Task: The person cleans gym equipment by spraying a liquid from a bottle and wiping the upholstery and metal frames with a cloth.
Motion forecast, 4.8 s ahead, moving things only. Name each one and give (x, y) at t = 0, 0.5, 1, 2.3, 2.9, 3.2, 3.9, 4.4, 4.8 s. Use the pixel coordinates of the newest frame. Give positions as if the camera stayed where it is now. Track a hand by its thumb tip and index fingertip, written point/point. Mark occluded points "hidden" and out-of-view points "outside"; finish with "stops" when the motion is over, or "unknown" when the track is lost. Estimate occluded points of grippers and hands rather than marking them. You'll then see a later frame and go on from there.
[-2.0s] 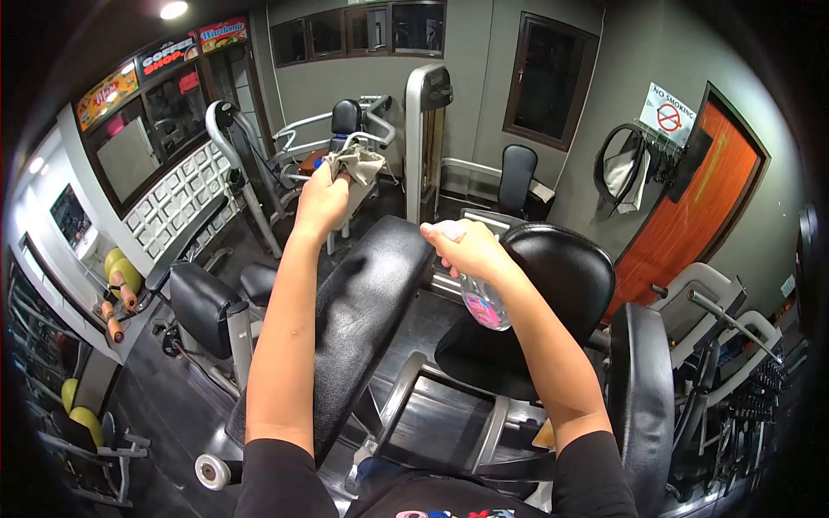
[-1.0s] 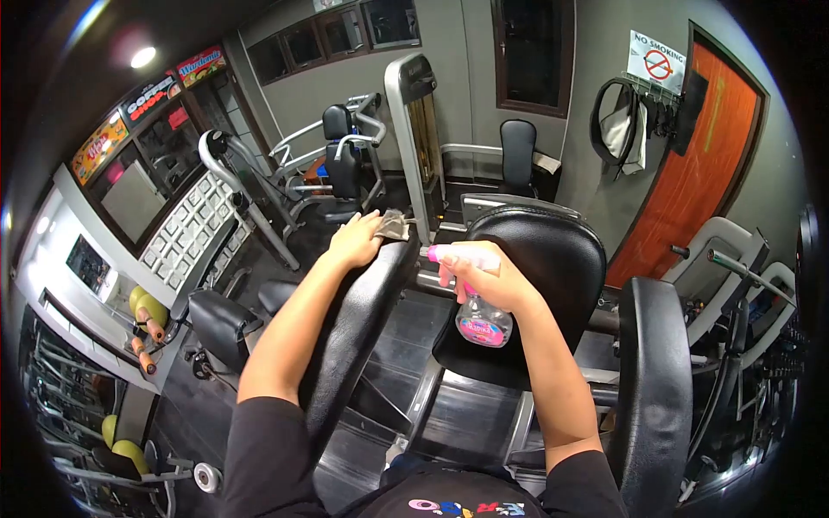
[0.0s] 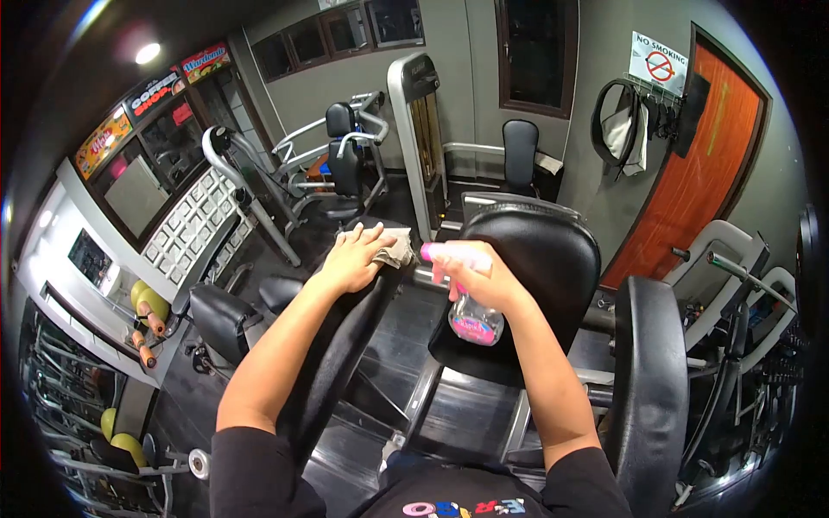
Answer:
gray cleaning cloth: (391, 246) (409, 225) (392, 284) (368, 264) (387, 239) (412, 218) (426, 357) (354, 259) (372, 334)
left hand: (378, 263)/(393, 238) (398, 232)/(402, 223) (397, 329)/(391, 322) (355, 283)/(363, 254) (380, 257)/(391, 228) (405, 223)/(398, 221) (417, 350)/(408, 346) (353, 273)/(359, 256) (360, 336)/(359, 328)
right hand: (442, 258)/(428, 263) (440, 255)/(426, 255) (442, 255)/(427, 254) (440, 253)/(431, 258) (455, 261)/(444, 266) (454, 254)/(445, 263) (450, 252)/(437, 248) stops

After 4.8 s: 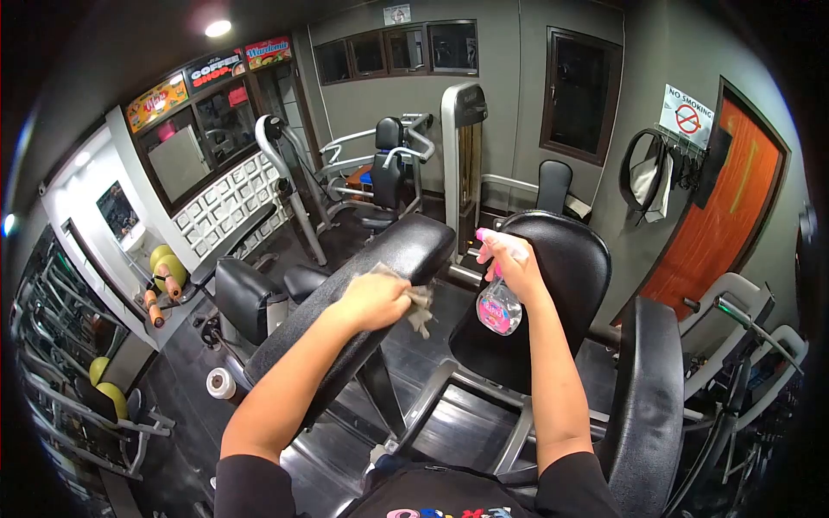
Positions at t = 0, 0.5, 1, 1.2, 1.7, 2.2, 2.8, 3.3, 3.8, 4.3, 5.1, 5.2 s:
gray cleaning cloth: (412, 300) (333, 305) (204, 252) (255, 241) (348, 233) (372, 266) (390, 276) (330, 326) (265, 302) (302, 295) (362, 334) (369, 326)
clear spray bottle with pink nozzle: (499, 286) (500, 289) (496, 290) (490, 305) (441, 304) (494, 295) (495, 300) (497, 337) (487, 384) (375, 362) (453, 389) (453, 390)
left hand: (402, 298)/(401, 295) (302, 305)/(310, 290) (173, 234)/(184, 230) (239, 227)/(248, 227) (333, 233)/(340, 226) (349, 283)/(376, 269) (372, 292)/(401, 275) (317, 335)/(338, 332) (246, 292)/(259, 285) (284, 303)/(298, 290) (347, 347)/(378, 336) (356, 335)/(385, 323)
right hand: (492, 238)/(478, 238) (482, 244)/(472, 245) (479, 246)/(470, 250) (467, 272)/(458, 274) (405, 288)/(413, 295) (477, 261)/(477, 274) (480, 265)/(478, 277) (489, 303)/(483, 315) (474, 360)/(469, 369) (344, 363)/(370, 360) (430, 381)/(442, 384) (429, 385)/(443, 387)

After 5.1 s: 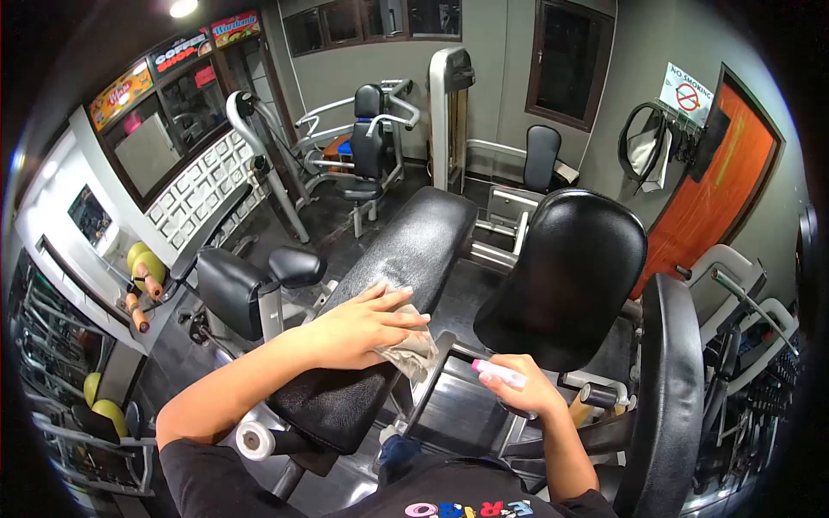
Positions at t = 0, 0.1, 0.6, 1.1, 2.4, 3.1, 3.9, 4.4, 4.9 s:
gray cleaning cloth: (407, 339) (413, 328) (355, 256) (287, 328) (344, 393) (369, 434) (461, 364) (395, 443) (401, 426)
clear spray bottle with pink nozzle: (508, 385) (508, 386) (507, 401) (483, 398) (460, 393) (469, 394) (527, 368) (531, 368) (513, 376)
left hand: (389, 355)/(427, 340) (396, 339)/(431, 323) (345, 280)/(353, 255) (278, 350)/(286, 336) (324, 412)/(311, 401) (386, 466)/(393, 434) (451, 365)/(455, 353) (373, 455)/(377, 431) (381, 428)/(384, 409)
right hand: (485, 380)/(493, 380) (484, 384)/(495, 383) (485, 398)/(492, 397) (455, 399)/(462, 394) (430, 398)/(434, 392) (442, 401)/(448, 398) (521, 345)/(506, 342) (522, 347)/(513, 353) (491, 364)/(489, 367)

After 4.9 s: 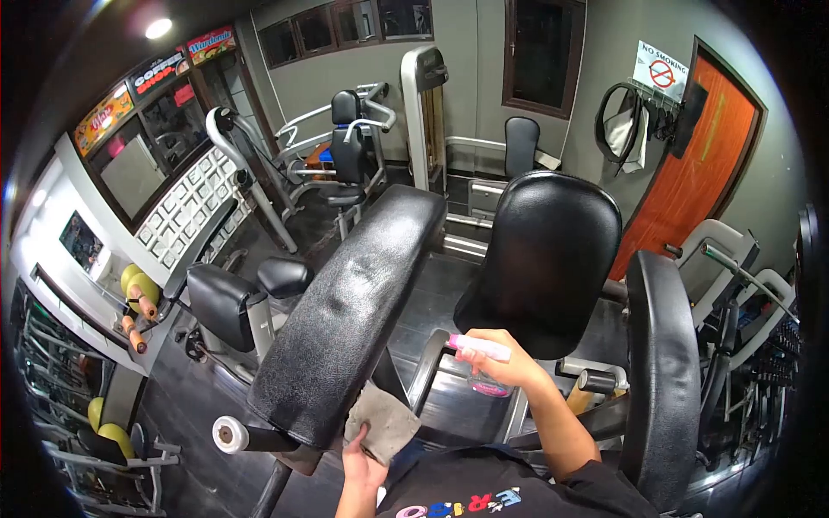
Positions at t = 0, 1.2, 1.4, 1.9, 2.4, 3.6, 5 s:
gray cleaning cloth: (382, 422) (472, 238) (477, 237) (466, 246) (461, 254) (460, 297) (640, 253)
clear spray bottle with pink nozzle: (487, 365) (538, 303) (540, 302) (542, 306) (548, 305) (552, 315) (751, 332)
left hand: (362, 425)/(365, 406) (479, 253)/(480, 238) (478, 248)/(478, 242) (465, 264)/(473, 251) (457, 279)/(472, 255) (441, 293)/(455, 275) (636, 238)/(637, 231)
right hand: (462, 354)/(462, 357) (524, 277)/(519, 284) (528, 279)/(521, 284) (532, 283)/(523, 286) (532, 285)/(525, 286) (538, 277)/(527, 283) (729, 299)/(726, 318)

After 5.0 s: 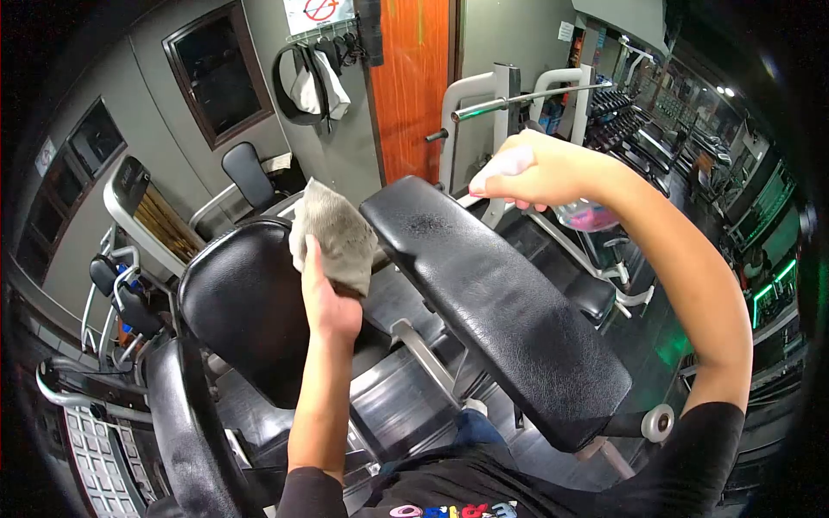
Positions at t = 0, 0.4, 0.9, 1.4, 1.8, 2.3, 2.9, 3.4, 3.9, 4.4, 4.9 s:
gray cleaning cloth: (334, 238) (440, 208) (455, 200) (435, 185) (453, 254) (437, 247) (493, 305) (404, 376) (396, 353) (482, 243) (406, 270)
clear spray bottle with pink nozzle: (551, 190) (573, 261) (528, 260) (534, 261) (534, 257) (533, 259) (534, 245) (531, 247) (558, 286) (567, 257) (563, 246)
left hand: (309, 237)/(317, 216) (442, 231)/(442, 210) (447, 213)/(452, 192) (430, 194)/(441, 176) (445, 280)/(467, 248) (429, 272)/(445, 236) (471, 330)/(496, 300) (381, 379)/(393, 359) (368, 350)/(389, 333) (482, 264)/(487, 241) (374, 246)/(388, 234)
right hand: (477, 190)/(499, 202) (545, 269)/(562, 260) (503, 265)/(511, 248) (497, 267)/(506, 250) (501, 259)/(509, 243) (500, 258)/(507, 244) (513, 242)/(520, 234) (511, 248)/(515, 243) (535, 298)/(535, 290) (542, 253)/(552, 258) (539, 242)/(543, 244)

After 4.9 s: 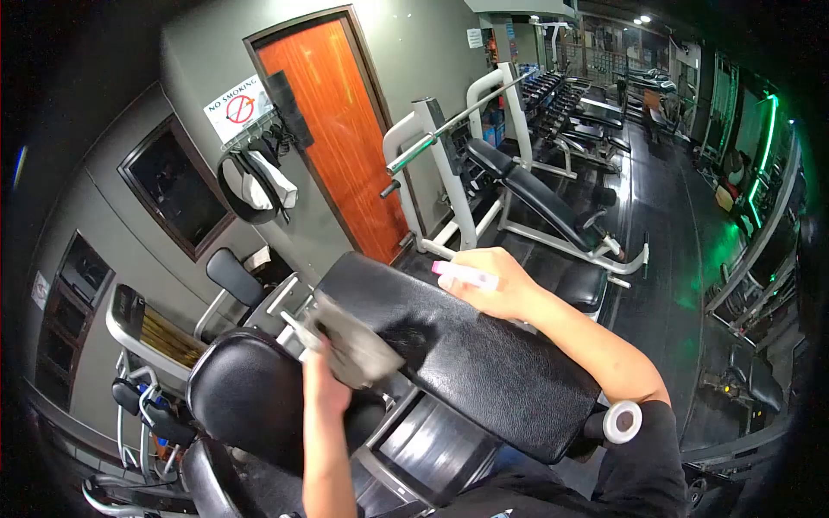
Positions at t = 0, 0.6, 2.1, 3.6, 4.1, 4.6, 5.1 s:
gray cleaning cloth: (352, 343) (462, 323) (452, 344) (435, 429) (329, 362) (379, 283) (390, 407)
clear spray bottle with pink nozzle: (474, 277) (513, 271) (522, 310) (542, 297) (528, 316) (532, 311) (526, 307)
left hand: (316, 332)/(330, 317) (458, 352)/(468, 322) (426, 364)/(448, 330) (426, 435)/(436, 424) (291, 362)/(314, 333) (393, 297)/(399, 270) (374, 413)/(376, 401)
right hand: (444, 285)/(458, 281) (479, 248)/(481, 252) (498, 315)/(507, 309) (528, 277)/(514, 264) (504, 323)/(506, 313) (504, 318)/(503, 308) (501, 314)/(503, 310)

